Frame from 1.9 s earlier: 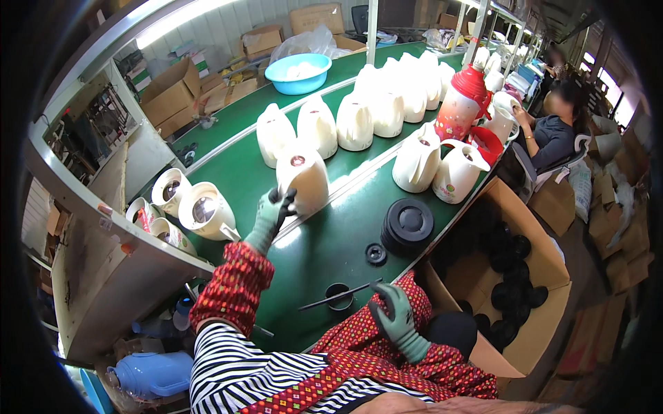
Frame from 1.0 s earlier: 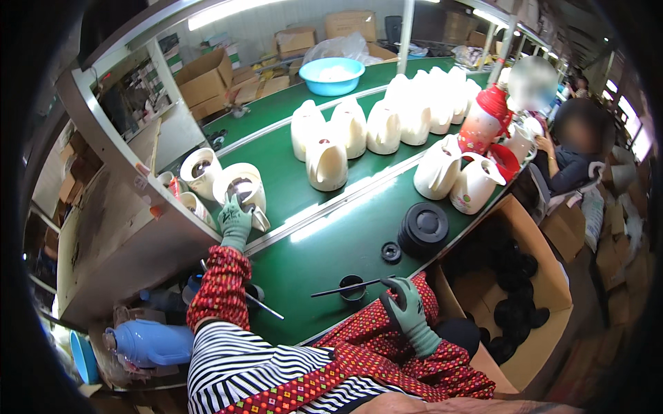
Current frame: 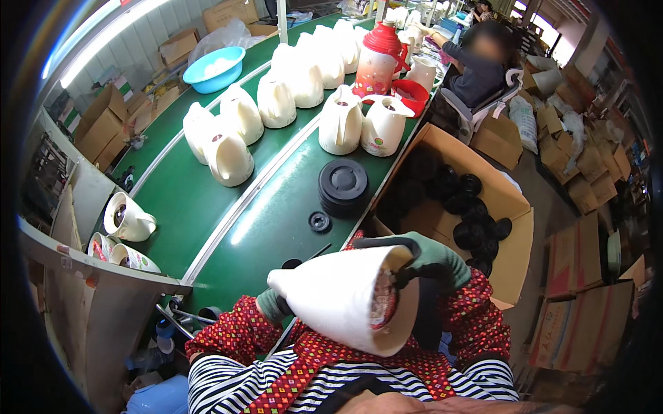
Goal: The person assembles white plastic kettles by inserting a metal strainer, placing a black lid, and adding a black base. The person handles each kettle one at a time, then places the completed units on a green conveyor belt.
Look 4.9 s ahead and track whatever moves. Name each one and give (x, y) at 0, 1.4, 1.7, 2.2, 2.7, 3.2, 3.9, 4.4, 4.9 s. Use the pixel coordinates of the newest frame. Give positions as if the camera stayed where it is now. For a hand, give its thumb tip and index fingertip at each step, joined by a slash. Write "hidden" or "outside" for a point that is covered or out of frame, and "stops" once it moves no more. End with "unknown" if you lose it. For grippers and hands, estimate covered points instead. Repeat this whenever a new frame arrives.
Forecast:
white plastic kettle: (347, 297) (352, 282) (363, 287) (367, 285) (349, 299) (354, 290) (355, 284) (375, 284) (385, 284)
round black kettle base: (343, 180) (402, 275) (418, 280) (423, 277) (402, 294) (404, 288) (425, 294) hidden hidden
left hand: (318, 261)/(345, 260) (331, 273)/(340, 265) (320, 262)/(318, 250) (322, 256)/(319, 234) (341, 283)/(353, 270) (324, 264)/(339, 249) (316, 272)/(321, 264) (349, 278)/(356, 220) (366, 318)/(379, 283)
right hand: (398, 289)/(359, 245) (400, 298)/(410, 243) (422, 251)/(395, 240) (423, 249)/(390, 246) (392, 341)/(393, 274) (402, 336)/(416, 252) (413, 323)/(425, 268) (380, 320)/(380, 278) (385, 308)/(384, 276)

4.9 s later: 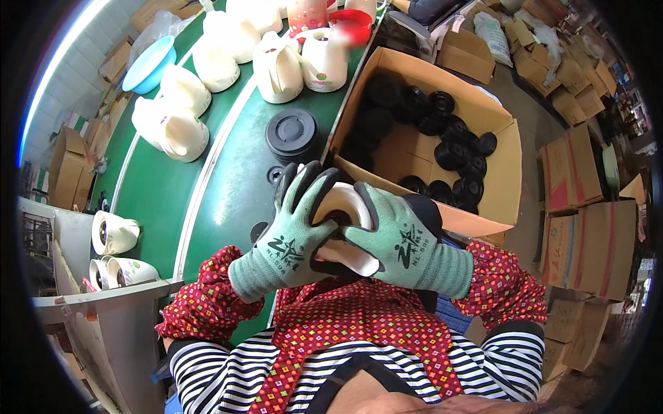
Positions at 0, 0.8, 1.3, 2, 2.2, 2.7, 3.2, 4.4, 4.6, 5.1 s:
white plastic kettle: (343, 228) (381, 215) (366, 251) (348, 199) (354, 206) (371, 235) (373, 234) (151, 167) (144, 156) (145, 150)
round black kettle base: hidden (444, 193) (363, 212) (368, 200) (369, 197) (370, 220) (375, 206) hidden hidden hidden
black socket wrench with bar handle: (260, 233) (260, 233) (270, 224) (373, 176) (386, 188) (368, 209) (315, 180) (261, 220) stops
left hand: (336, 269)/(339, 227) (315, 283)/(278, 220) (260, 244)/(259, 222) (425, 234)/(448, 204) (462, 230)/(461, 198) (321, 162)/(330, 157) (268, 195)/(276, 218) (151, 182)/(154, 187) (140, 161)/(143, 169) (120, 221)/(111, 226)
right hand: (354, 254)/(341, 219) (436, 177)/(421, 178) (375, 231)/(373, 214) (362, 170)/(352, 181) (366, 184)/(358, 185) (397, 219)/(385, 170) (389, 220)/(386, 163) (295, 215)/(287, 195) (290, 228)/(279, 205) (288, 228)/(277, 209)

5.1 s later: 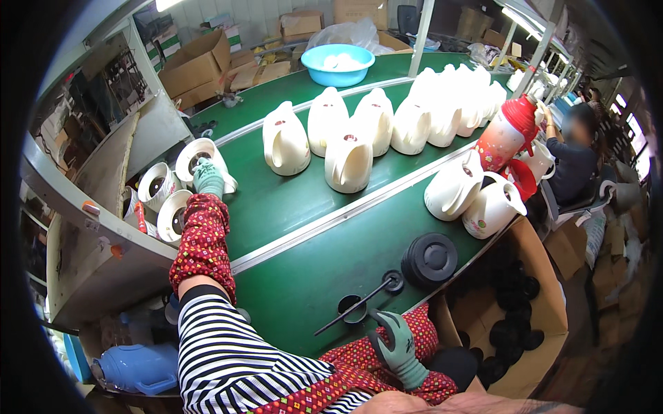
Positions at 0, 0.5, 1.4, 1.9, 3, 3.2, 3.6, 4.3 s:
white plastic kettle: (203, 166) (289, 231) (388, 377) (363, 317) (428, 393) (433, 394) (439, 393) (418, 405)
round black kettle base: (434, 258) (434, 258) (434, 258) (428, 252) (460, 382) (466, 386) (467, 389) outside
left hand: (213, 167)/(201, 161) (282, 245)/(277, 231) (379, 355)/(398, 331) (349, 321)/(357, 302) (383, 340)/(397, 328) (390, 340)/(398, 329) (400, 359)/(407, 341) (404, 376)/(419, 360)
right hand: (371, 334)/(376, 314) (361, 293)/(370, 265) (417, 371)/(402, 326) (413, 265)/(432, 233) (471, 390)/(474, 350) (465, 398)/(482, 350) (460, 400)/(490, 356) outside

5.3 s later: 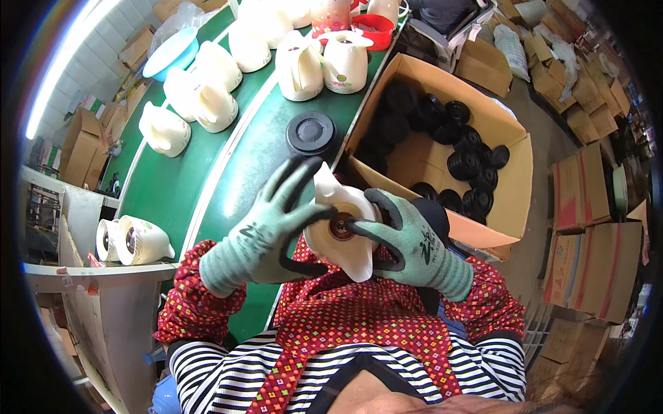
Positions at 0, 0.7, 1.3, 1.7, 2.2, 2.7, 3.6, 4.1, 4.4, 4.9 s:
white plastic kettle: (343, 225) (358, 227) (373, 219) (384, 253) (397, 226) (407, 232) (391, 225) stops
round black kettle base: hidden hidden hidden (389, 206) (395, 197) (400, 190) (408, 177) stops
black socket wrench with bar handle: (271, 212) (271, 212) (271, 212) (271, 212) (321, 170) (342, 177) (374, 188) (394, 186) (400, 175) (397, 174)
left hand: (315, 266)/(337, 209) (342, 265)/(353, 224) (358, 272)/(327, 201) (274, 238)/(253, 203) (304, 198)/(306, 171) (411, 193)/(435, 165) (374, 167)/(385, 159) (370, 200)/(387, 179) (400, 198)/(419, 161) (409, 245)/(417, 219)
right hand: (373, 268)/(352, 222) (369, 265)/(363, 230) (421, 209)/(396, 196) (374, 212)/(394, 201) (388, 188)/(377, 152) (386, 163)/(373, 164) (380, 215)/(396, 176) (382, 137)/(366, 135) (362, 172)/(346, 173) (391, 175)/(383, 180)

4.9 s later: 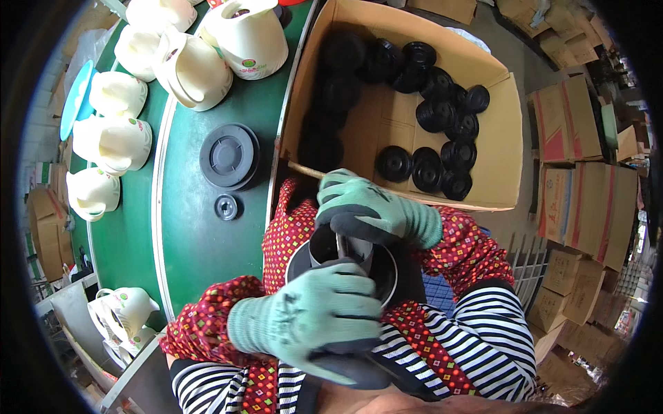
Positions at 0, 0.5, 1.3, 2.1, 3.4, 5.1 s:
white plastic kettle: (342, 282) (342, 282) (329, 248) (120, 198) (110, 209) (110, 209)
white plastic kettle: (128, 313) (128, 313) (128, 313) (128, 313) (267, 204) (281, 255)
round black kettle base: (342, 267) (342, 267) (381, 218) hidden hidden hidden
round black kettle base: (228, 155) (228, 155) (228, 155) (228, 155) (228, 155) (320, 289)
black socket wrench with bar handle: (341, 248) (316, 217) (202, 278) stops
left hand: (362, 382)/(373, 334) (275, 273)/(264, 230) (244, 291)/(209, 279) (119, 206)/(125, 204) (193, 319)/(143, 303) (254, 294)/(257, 265)
right hand: (336, 234)/(329, 227) (331, 187)/(333, 170) (377, 219)/(380, 206) (258, 263)/(248, 249) (282, 240)/(266, 215) (314, 345)/(293, 269)

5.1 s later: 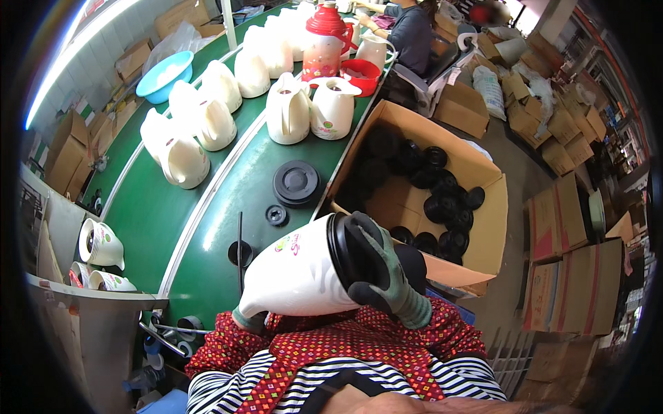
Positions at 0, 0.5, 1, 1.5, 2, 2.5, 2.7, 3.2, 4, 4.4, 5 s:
white plastic kettle: (300, 271) (292, 266) (293, 263) (286, 272) (306, 254) (274, 296) (285, 278) (310, 267) (332, 280) (349, 268) (344, 308)
round black kettle base: (355, 259) (369, 266) (375, 266) (358, 287) (385, 275) (345, 321) (377, 295) hidden hidden (394, 262) (357, 259)
left hand: (298, 258)/(305, 242) (281, 258)/(278, 233) (269, 254)/(267, 232) (299, 273)/(313, 268) (286, 243)/(286, 225) (295, 281)/(325, 260) (290, 276)/(302, 258) (299, 262)/(298, 221) (315, 310)/(337, 278) (342, 318)/(311, 262) (243, 268)/(231, 245)
right hand: (346, 291)/(352, 223) (372, 282)/(369, 217) (351, 282)/(352, 232) (363, 348)/(356, 275) (373, 249)/(358, 226) (354, 366)/(323, 338) (360, 339)/(360, 291) (335, 314)/(325, 270) (343, 308)/(337, 281) (386, 252)/(374, 244) (357, 276)/(358, 257)

